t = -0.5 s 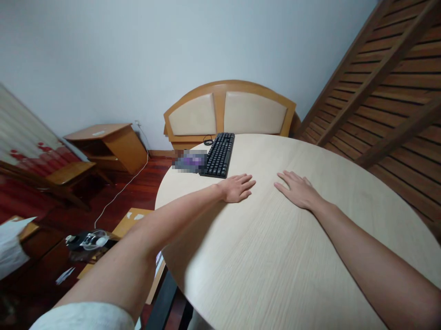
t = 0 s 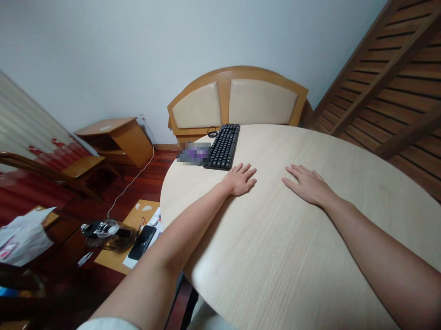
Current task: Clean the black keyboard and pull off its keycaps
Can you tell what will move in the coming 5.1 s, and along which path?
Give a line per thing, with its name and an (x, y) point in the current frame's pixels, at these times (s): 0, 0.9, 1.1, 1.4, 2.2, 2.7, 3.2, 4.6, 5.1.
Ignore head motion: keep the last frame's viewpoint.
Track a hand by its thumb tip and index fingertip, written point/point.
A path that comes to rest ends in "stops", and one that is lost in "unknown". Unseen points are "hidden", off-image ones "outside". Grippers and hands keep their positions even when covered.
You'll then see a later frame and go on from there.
left hand: (257, 180)/(256, 170) (264, 178)/(259, 171) (263, 178)/(258, 171) (263, 178)/(258, 172) (267, 181)/(259, 172) (284, 201)/(272, 188) (270, 189)/(268, 179) (249, 165)/(243, 152) (234, 159)/(224, 148)

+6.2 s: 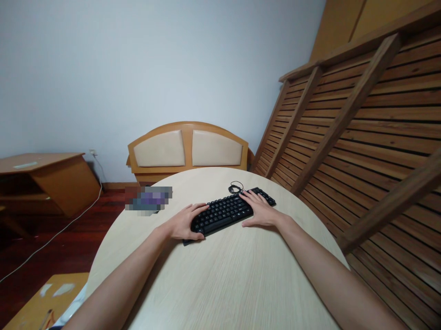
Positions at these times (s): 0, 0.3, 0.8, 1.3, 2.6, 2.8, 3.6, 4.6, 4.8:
black keyboard: (231, 211) (232, 212) (238, 223) (238, 217) (245, 225) (244, 226) (245, 226) (234, 222) (233, 221)
left hand: (202, 240)/(210, 207) (203, 242)/(205, 205) (197, 245)/(209, 208) (210, 237)/(217, 209) (205, 241)/(210, 216) (206, 242)/(210, 216) (201, 242)/(209, 214) (190, 204)/(186, 203) (190, 202)/(185, 204)
right hand: (243, 227)/(239, 195) (240, 226)/(240, 199) (247, 243)/(240, 207) (242, 237)/(237, 204) (243, 244)/(242, 210) (243, 244)/(242, 210) (244, 243)/(242, 211) (234, 200)/(248, 205) (234, 196)/(241, 202)

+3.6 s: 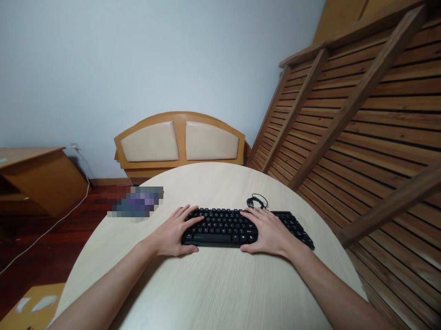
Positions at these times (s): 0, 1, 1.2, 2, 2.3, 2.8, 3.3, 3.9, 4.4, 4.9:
black keyboard: (244, 227) (231, 225) (230, 223) (226, 224) stops
left hand: (196, 250)/(205, 218) (182, 208)/(177, 206) (182, 206)/(177, 207) (184, 206)/(181, 210) (184, 206)/(181, 209) (184, 207)/(181, 212) (182, 204)/(180, 208) (213, 248)/(215, 217) (201, 236)/(201, 206) (185, 218)/(181, 210)
right hand: (244, 249)/(240, 212) (233, 203)/(248, 206) (233, 198)/(240, 203) (215, 241)/(215, 212) (214, 242)/(215, 211) (242, 222)/(241, 199) (246, 214)/(248, 199) (247, 214)/(247, 202) (248, 213)/(248, 202) (244, 214)/(249, 199)

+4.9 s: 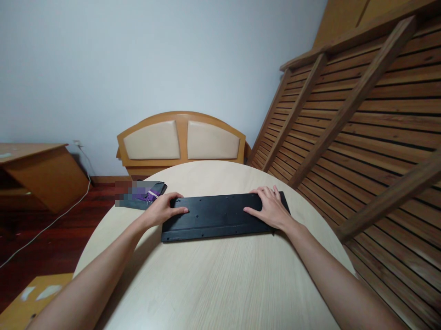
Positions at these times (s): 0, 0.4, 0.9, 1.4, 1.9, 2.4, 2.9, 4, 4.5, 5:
black keyboard: (226, 216) (229, 203) (235, 208) (234, 212) stops
left hand: (189, 210)/(185, 203) (189, 201)/(186, 194) (186, 220)/(190, 215) (198, 233)/(196, 226) (197, 232)/(200, 204) (186, 203)/(185, 193) (161, 196)/(159, 193) (150, 196)/(148, 194) (163, 201)/(160, 196) (166, 198)/(163, 197)
right hand: (245, 208)/(250, 194) (249, 194)/(257, 190) (257, 216)/(246, 206) (257, 226)/(242, 209) (258, 231)/(246, 212) (258, 229)/(249, 214) (254, 226)/(248, 215) stops

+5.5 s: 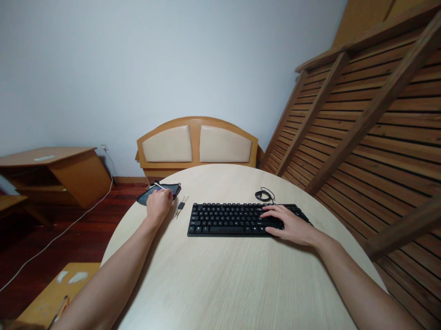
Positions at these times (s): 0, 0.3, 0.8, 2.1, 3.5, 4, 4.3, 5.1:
black keyboard: (248, 220) (248, 220) (248, 220) (248, 220) (248, 220) (248, 220) (248, 220) (262, 220)
purple cloth: (165, 193) (165, 193) (165, 193) (167, 195) (230, 223) (239, 227) (238, 233) (243, 224)
small white brush: (161, 187) (171, 180) (182, 194) (179, 200) stops
left hand: (171, 194)/(171, 194) (170, 189)/(171, 188) (172, 203)/(171, 203) (169, 196)/(167, 197) (226, 210)/(225, 213) (232, 217)/(225, 218) (230, 218)/(225, 218) (209, 234)/(207, 201)
right hand: (266, 229)/(261, 219) (266, 229)/(261, 219) (267, 232)/(262, 219) (268, 234)/(261, 219) (237, 230)/(237, 209) (232, 226)/(230, 214) (233, 225)/(235, 207) (237, 231)/(237, 221)

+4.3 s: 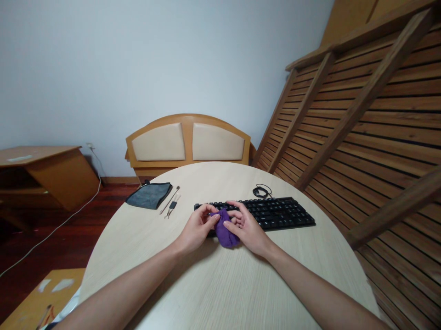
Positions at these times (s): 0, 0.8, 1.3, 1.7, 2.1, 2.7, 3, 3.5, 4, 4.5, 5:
black keyboard: (254, 215) (253, 216) (263, 222) (269, 225) stops
purple cloth: (225, 229) (232, 220) (230, 215) (204, 208) (207, 208) (217, 208) (213, 208) (216, 208) (221, 208) (221, 208) (225, 209)
left hand: (222, 215)/(217, 215) (201, 231)/(200, 199) (209, 243)/(205, 202) (212, 244)/(208, 206) (213, 243)/(208, 206) (212, 244)/(209, 206) stops
right hand: (224, 222)/(226, 204) (229, 228)/(229, 217) (234, 220)/(228, 217) (210, 213)/(203, 209) (218, 213)/(207, 211) (227, 210)/(216, 211) (223, 211)/(212, 210) (226, 211)/(216, 211) (228, 212)/(219, 212) (229, 211)/(220, 211) (229, 210)/(224, 212)

